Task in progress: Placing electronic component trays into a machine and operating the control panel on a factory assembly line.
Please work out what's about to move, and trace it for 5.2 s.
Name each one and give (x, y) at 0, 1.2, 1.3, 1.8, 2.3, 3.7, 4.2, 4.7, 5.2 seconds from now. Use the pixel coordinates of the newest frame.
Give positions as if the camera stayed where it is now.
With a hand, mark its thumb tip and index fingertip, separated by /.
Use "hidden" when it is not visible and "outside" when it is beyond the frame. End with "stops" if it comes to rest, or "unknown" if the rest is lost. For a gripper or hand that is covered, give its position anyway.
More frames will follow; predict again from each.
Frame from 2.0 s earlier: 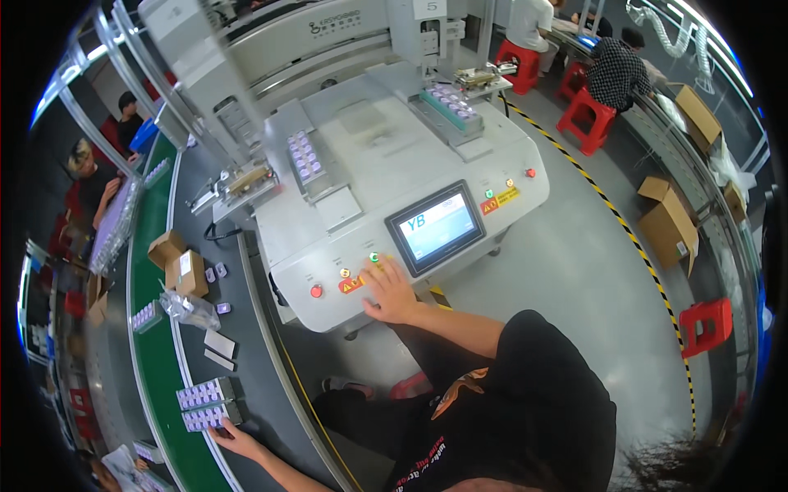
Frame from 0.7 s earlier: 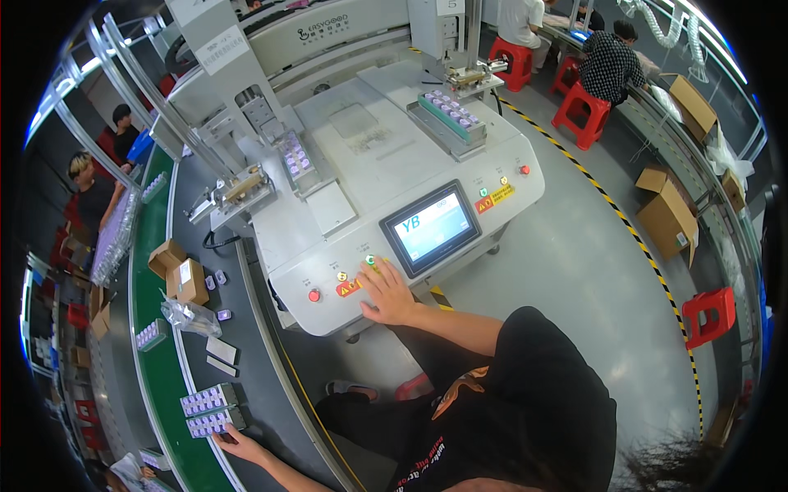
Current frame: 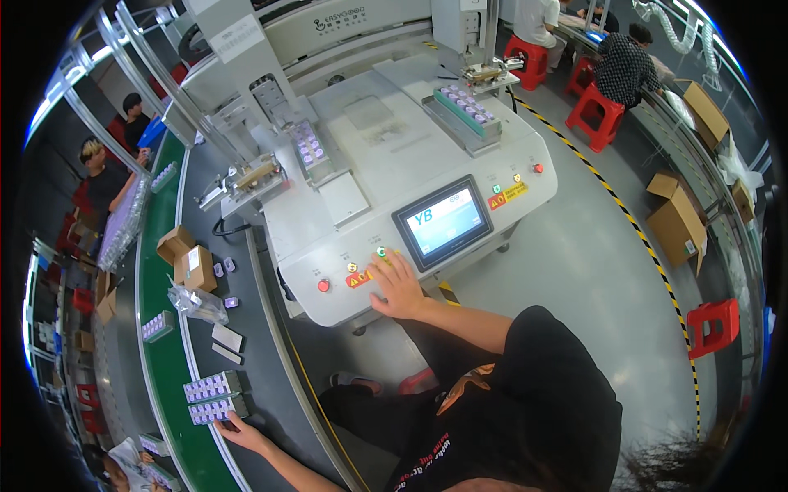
green tray of purple components: (467, 109) (467, 109) (467, 109) (467, 109) (467, 109) outside outside outside outside
green tray of purple components: (217, 410) (217, 410) (217, 410) (217, 410) (217, 410) (217, 410) (217, 410) (229, 414) (269, 435)
left hand: (226, 416)/(214, 420) (229, 418)/(218, 420) (229, 418)/(218, 420) (226, 420)/(217, 422) (220, 426)/(211, 428) outside outside (204, 421)/(211, 417) (260, 471)/(257, 462)
right hand: (374, 296)/(371, 269) (569, 437)/(541, 417) (584, 427)/(572, 401) (640, 347)/(642, 363) (494, 164)/(491, 155) (310, 442)/(281, 438) (310, 450)/(292, 444) (287, 401)/(266, 380) (295, 425)/(281, 415)

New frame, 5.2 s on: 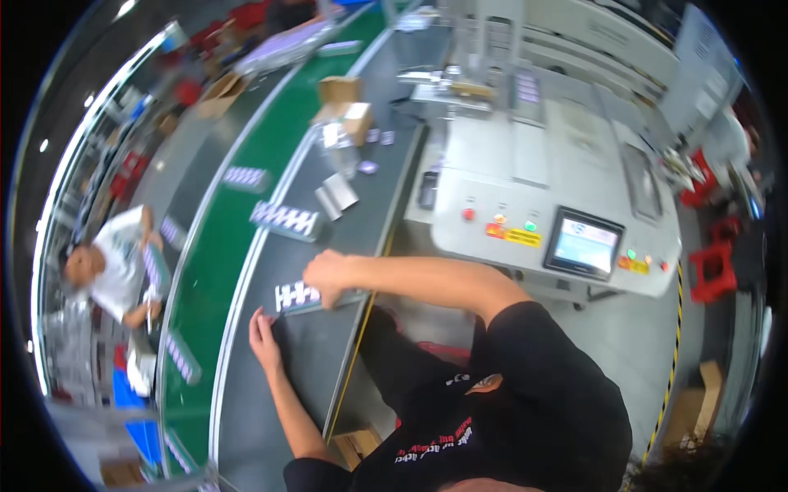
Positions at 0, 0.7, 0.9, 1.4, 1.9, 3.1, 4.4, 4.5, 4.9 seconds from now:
green tray of purple components: (315, 295) (646, 182) (649, 180) (648, 180) (648, 163) stops
left hand: (262, 318)/(264, 309) (353, 295)/(349, 288) (349, 296)/(345, 290) (346, 296)/(342, 291) (350, 295)/(346, 290) (372, 288)/(369, 288) (382, 282)/(377, 279) (374, 290)/(369, 287) (361, 293)/(358, 293)
right hand: (336, 304)/(330, 287) (638, 188)/(649, 191) (640, 186)/(652, 187) (640, 195)/(650, 191) (626, 266)/(636, 252) (580, 184)/(584, 186) (581, 185)/(580, 178) (531, 233)/(526, 224) (440, 272)/(439, 258)

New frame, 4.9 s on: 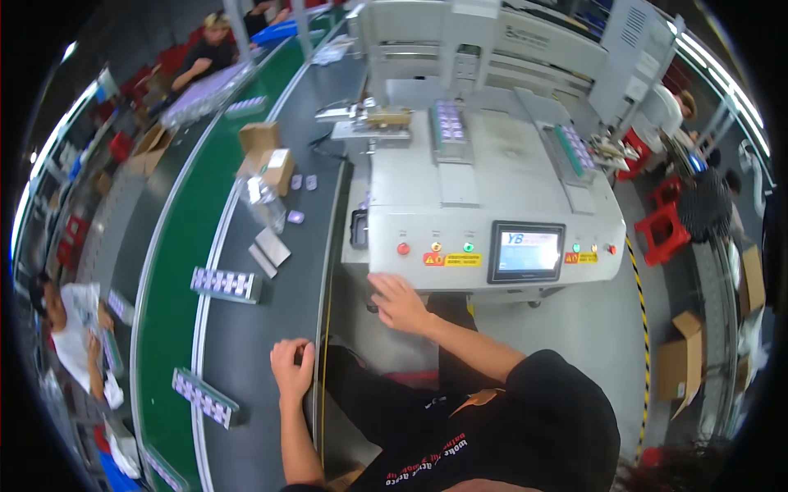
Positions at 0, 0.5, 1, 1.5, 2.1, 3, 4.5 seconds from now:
left hand: (309, 349)/(306, 349) (303, 352)/(300, 351) (300, 353)/(300, 351) (303, 353)/(304, 350) (302, 353)/(303, 351) (319, 339)/(320, 336) (318, 348)/(314, 346)

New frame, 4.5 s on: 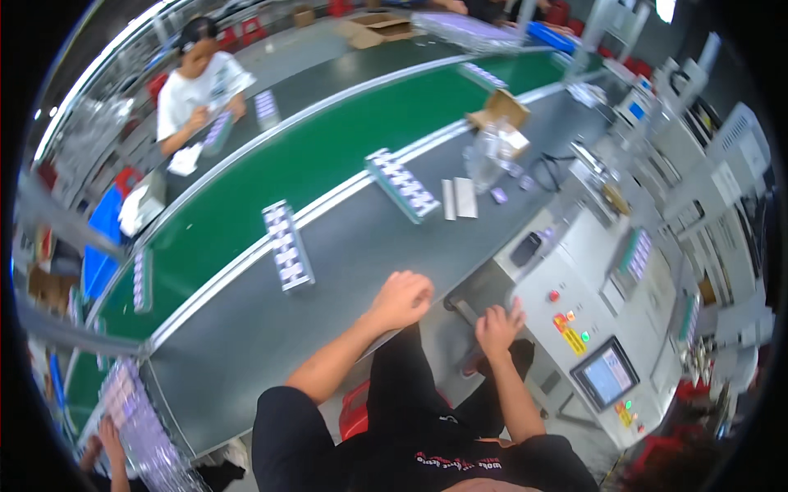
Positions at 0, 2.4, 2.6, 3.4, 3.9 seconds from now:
green tray of purple components: (634, 257) (634, 257) (634, 259) (633, 264) (477, 267)
left hand: (425, 302)/(424, 297) (428, 297)/(419, 295) (451, 297)/(443, 294) (447, 296)/(440, 295) (411, 273)/(405, 275)
right hand: (486, 320)/(488, 312) (629, 258)/(637, 272) (508, 207)/(525, 216) (643, 257)/(640, 266) (480, 291)/(494, 269)

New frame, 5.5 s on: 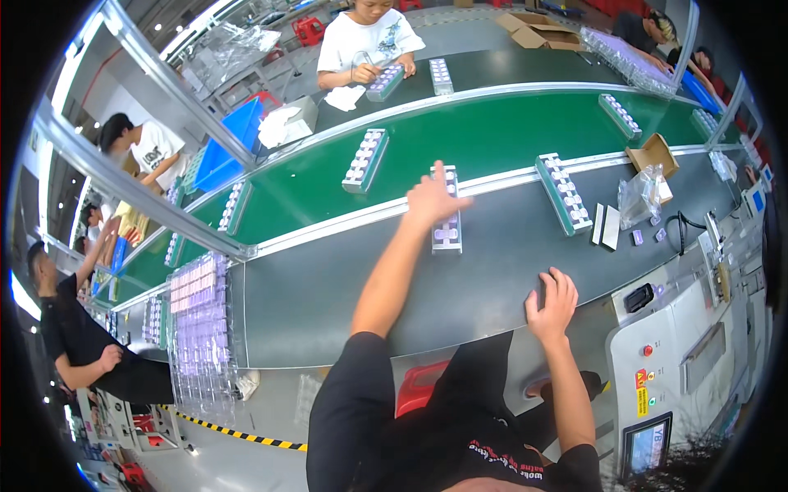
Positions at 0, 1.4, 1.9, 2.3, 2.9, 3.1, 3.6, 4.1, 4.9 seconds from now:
green tray of purple components: (446, 210) (712, 375) (713, 353) stops
left hand: (468, 202)/(432, 166) (483, 238)/(485, 222) (484, 246)/(489, 228) (477, 236)/(480, 223) (471, 225)/(473, 214) (482, 219)/(480, 206) (542, 248)/(538, 227) (547, 252)/(545, 231) (530, 246)/(531, 228)
right hand: (534, 298)/(544, 279) (693, 381)/(695, 394) (697, 353)/(698, 368) (672, 393)/(679, 391) (603, 399)/(631, 400) (594, 393)/(623, 395) (605, 405)/(632, 406) (612, 404)/(637, 407) (595, 406)/(622, 406)

